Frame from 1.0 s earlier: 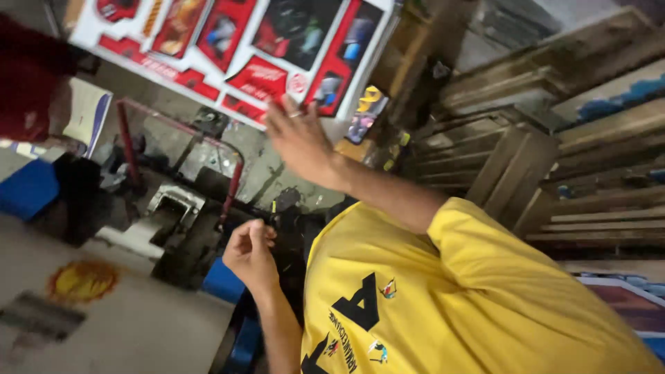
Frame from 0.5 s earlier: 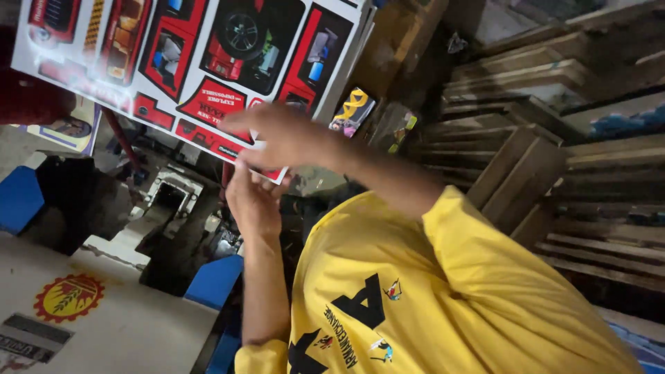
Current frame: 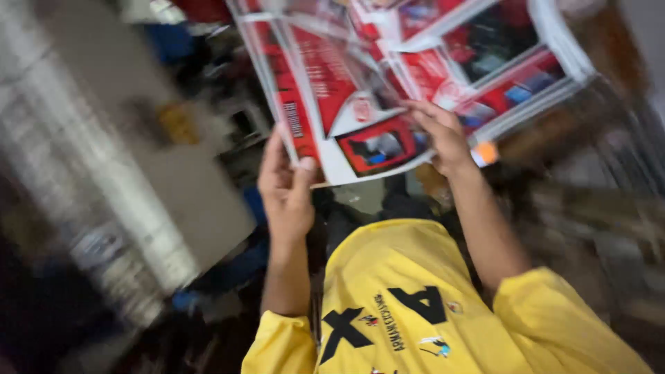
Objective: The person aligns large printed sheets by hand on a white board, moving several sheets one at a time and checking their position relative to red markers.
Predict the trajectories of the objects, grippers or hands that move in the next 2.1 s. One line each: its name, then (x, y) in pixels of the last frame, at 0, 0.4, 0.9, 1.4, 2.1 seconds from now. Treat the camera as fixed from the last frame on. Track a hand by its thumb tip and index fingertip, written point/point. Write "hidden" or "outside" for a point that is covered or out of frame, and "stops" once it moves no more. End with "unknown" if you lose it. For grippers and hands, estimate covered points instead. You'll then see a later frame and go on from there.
red car-graphic printed sheet: (327, 83) (234, 84) (187, 118) hidden hidden
red car-graphic printed sheet: (473, 47) (473, 47) (473, 47) (417, 37) (460, 37)
left hand: (303, 156)/(276, 121) (243, 148)/(249, 152) (208, 197)/(207, 203) (313, 205)/(317, 202) (393, 124)/(390, 109)
right hand: (418, 113)/(408, 102) (325, 108)/(323, 84) (293, 143)/(279, 130) (393, 133)/(395, 105) (464, 96)/(482, 59)

